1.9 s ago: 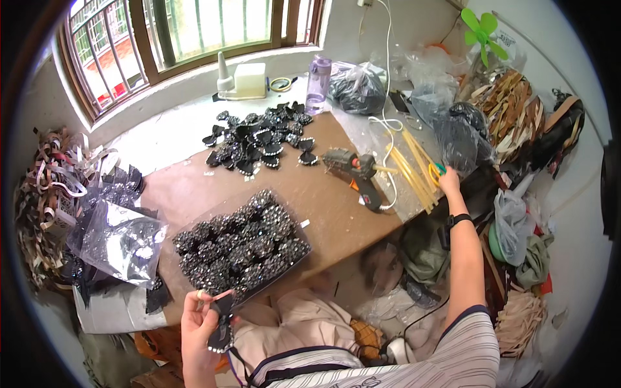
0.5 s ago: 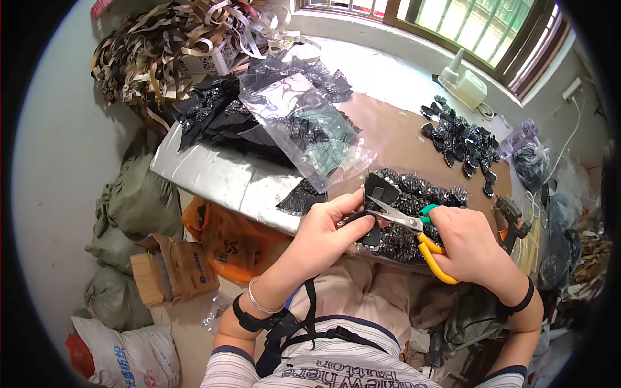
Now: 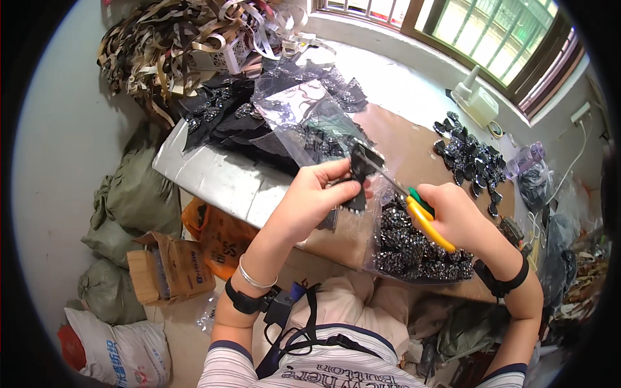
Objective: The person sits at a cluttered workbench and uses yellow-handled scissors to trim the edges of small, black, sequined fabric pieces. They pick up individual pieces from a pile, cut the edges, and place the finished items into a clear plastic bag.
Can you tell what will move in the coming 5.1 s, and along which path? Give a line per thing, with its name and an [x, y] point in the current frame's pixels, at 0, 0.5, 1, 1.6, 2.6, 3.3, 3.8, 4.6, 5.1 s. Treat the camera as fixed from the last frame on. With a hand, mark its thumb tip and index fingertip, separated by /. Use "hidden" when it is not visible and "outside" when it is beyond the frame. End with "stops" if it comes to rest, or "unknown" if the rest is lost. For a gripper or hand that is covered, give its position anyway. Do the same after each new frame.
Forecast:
scissors with yellow and green handles: [408, 198] [408, 210] [406, 207] [407, 206] [483, 156] [509, 194] [508, 227] [494, 246] [528, 228]
black bow with rhinestone edges: [361, 175] [349, 168] [350, 173] [361, 175] [361, 98] [423, 171] [451, 213] [455, 258] [487, 235]
left hand: [358, 187]/[369, 169] [340, 180]/[345, 155] [340, 183]/[353, 161] [352, 185]/[363, 163] [350, 109]/[357, 74] [426, 208]/[421, 205] [446, 216]/[446, 218] [438, 256]/[438, 250] [353, 169]/[357, 168]
right hand: [412, 216]/[423, 208] [414, 237]/[424, 238] [414, 239]/[419, 245] [413, 233]/[431, 241] [459, 189]/[460, 174] [491, 209]/[490, 208] [485, 238]/[490, 231] [452, 267]/[473, 249] [495, 243]/[511, 228]

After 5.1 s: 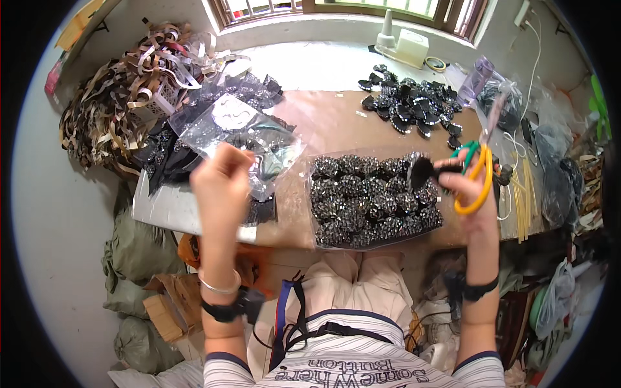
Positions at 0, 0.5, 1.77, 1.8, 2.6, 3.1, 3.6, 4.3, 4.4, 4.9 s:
scissors with yellow and green handles: [482, 145] [419, 138] [508, 177] [509, 176] [503, 183] [482, 195] [487, 195] [473, 186] stops
black bow with rhinestone edges: [432, 172] hidden [461, 179] [460, 178] [464, 179] [435, 198] [434, 202] [413, 210] [416, 206] [408, 218]
left hand: [247, 162]/[248, 159] [346, 178]/[348, 162] [408, 200]/[407, 184] [409, 201]/[408, 180] [407, 190]/[409, 169] [414, 206]/[411, 200] [406, 211]/[406, 205] [389, 204]/[394, 199] [389, 203]/[396, 195] [409, 226]/[411, 197]
right hand: [445, 177]/[461, 153] [413, 159]/[428, 140] [471, 177]/[486, 168] [472, 177]/[488, 170] [477, 183]/[486, 173] [449, 204]/[460, 194] [447, 205]/[460, 196] [426, 213]/[449, 193] [425, 211]/[448, 191] [422, 216]/[441, 201]

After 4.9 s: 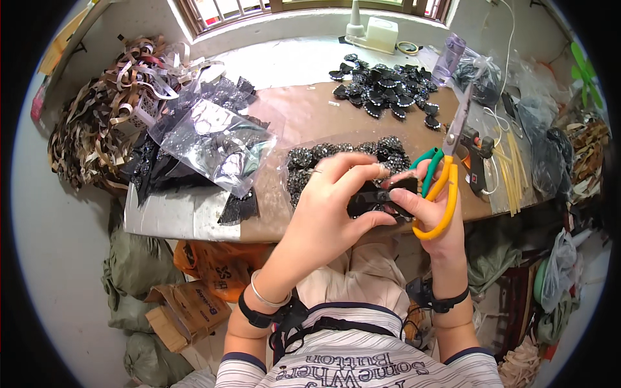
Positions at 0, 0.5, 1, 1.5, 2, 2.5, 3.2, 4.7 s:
scissors with yellow and green handles: [447, 155] [414, 153] [451, 136] [457, 150] [382, 160] [438, 135] [416, 131] [434, 114]
black bow with rhinestone edges: [381, 197] [372, 182] [333, 176] [363, 167] [389, 159] [411, 153] [396, 161] [400, 123]
left hand: [384, 205]/[381, 174] [371, 196]/[370, 174] [335, 181]/[333, 161] [393, 151]/[382, 115] [240, 145]/[236, 131] [396, 170]/[406, 153] [387, 151]/[382, 146] [368, 168]/[357, 155]
right hand: [396, 193]/[415, 177] [383, 181]/[404, 161] [422, 155]/[439, 144] [423, 175]/[435, 166] [391, 188]/[399, 159] [421, 163]/[420, 147] [396, 164]/[392, 143] [403, 130]/[396, 111]

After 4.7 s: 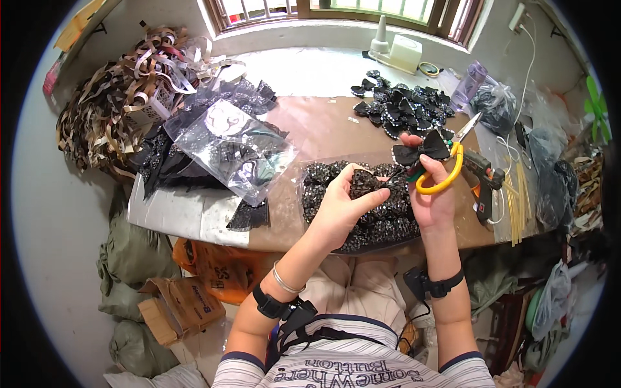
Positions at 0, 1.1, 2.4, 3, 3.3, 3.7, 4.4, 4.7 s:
scissors with yellow and green handles: [454, 145] [434, 169] [431, 174] [442, 201] [440, 206] [459, 197] [389, 180] [416, 177]
black bow with rhinestone edges: [421, 150] [410, 204] [388, 219] [393, 229] [391, 236] [407, 221] hidden hidden
round black sequined piece: [365, 184] [358, 196] hidden hidden hidden hidden hidden hidden
left hand: [387, 193]/[377, 178] [381, 228]/[380, 195] [358, 236]/[385, 228] [372, 243]/[367, 236] [370, 247]/[365, 244] [324, 223]/[321, 226] [326, 181]/[327, 162] [344, 203]/[350, 187]
right hand: [424, 158]/[418, 138] [400, 230]/[398, 174] [422, 190]/[423, 184] [397, 238]/[414, 210] [400, 240]/[414, 215] [420, 223]/[436, 204] [376, 218]/[401, 190] [397, 205]/[408, 186]

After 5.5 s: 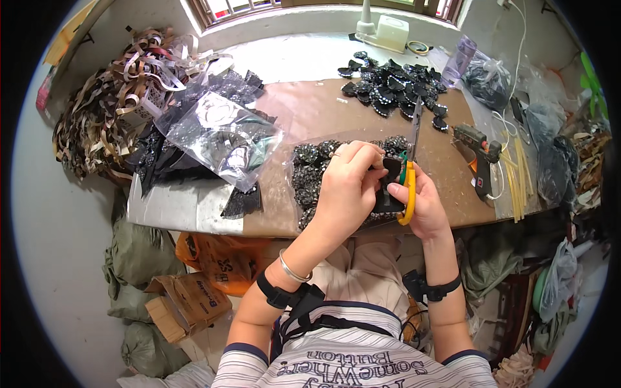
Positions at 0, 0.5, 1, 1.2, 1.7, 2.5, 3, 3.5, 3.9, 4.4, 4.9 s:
scissors with yellow and green handles: [409, 162] [403, 173] [416, 152] [442, 155] [411, 171] [402, 170] [392, 149] [440, 94] [417, 182] [416, 190] [404, 187]
black bow with rhinestone edges: [389, 186] [381, 203] [393, 178] [418, 180] [380, 206] [382, 210] [377, 189] [378, 195] [380, 201] [389, 236] [381, 232]
left hand: [376, 168]/[373, 164] [309, 106]/[310, 104] [366, 217]/[367, 187] [340, 193]/[350, 172] [367, 208]/[370, 192] [366, 186]/[363, 184] [234, 108]/[242, 95] [333, 212]/[335, 181] [364, 239]/[379, 231] [375, 222]/[374, 211] [364, 208]/[366, 204]
right hand: [390, 187]/[392, 164] [387, 200]/[383, 178] [402, 176]/[396, 165] [422, 174]/[413, 169] [387, 204]/[387, 179] [385, 207]/[378, 180] [384, 177]/[372, 169] [421, 107]/[421, 110] [394, 206]/[382, 191] [397, 225]/[391, 195] [383, 225]/[378, 199]

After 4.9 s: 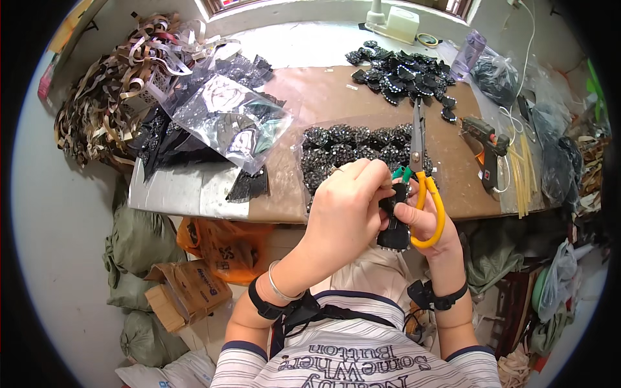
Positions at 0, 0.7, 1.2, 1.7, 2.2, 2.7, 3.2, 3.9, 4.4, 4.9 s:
scissors with yellow and green handles: [417, 172] [438, 155] [453, 167] [444, 168] [432, 171] [412, 176] [415, 166] [413, 121] [410, 132] [333, 194]
black bow with rhinestone edges: [394, 216] [406, 192] [424, 200] [406, 195] [403, 213] [396, 219] [398, 211] [395, 172] [318, 130] [255, 138]
left hand: [378, 190]/[380, 186] [326, 175]/[343, 158] [341, 195]/[360, 178] [400, 225]/[409, 200] [383, 205]/[390, 189] [377, 209]/[383, 199] [376, 200]/[385, 183] [353, 157]/[364, 140] [289, 134]/[285, 117] [240, 158]/[226, 142]
right hand: [396, 208]/[390, 183] [415, 182]/[403, 168] [431, 187]/[426, 176] [417, 193]/[408, 173] [405, 204]/[397, 182] [393, 212]/[387, 184] [396, 205]/[394, 176] [400, 145]/[392, 138] [397, 156]/[390, 161] [336, 216]/[357, 205]

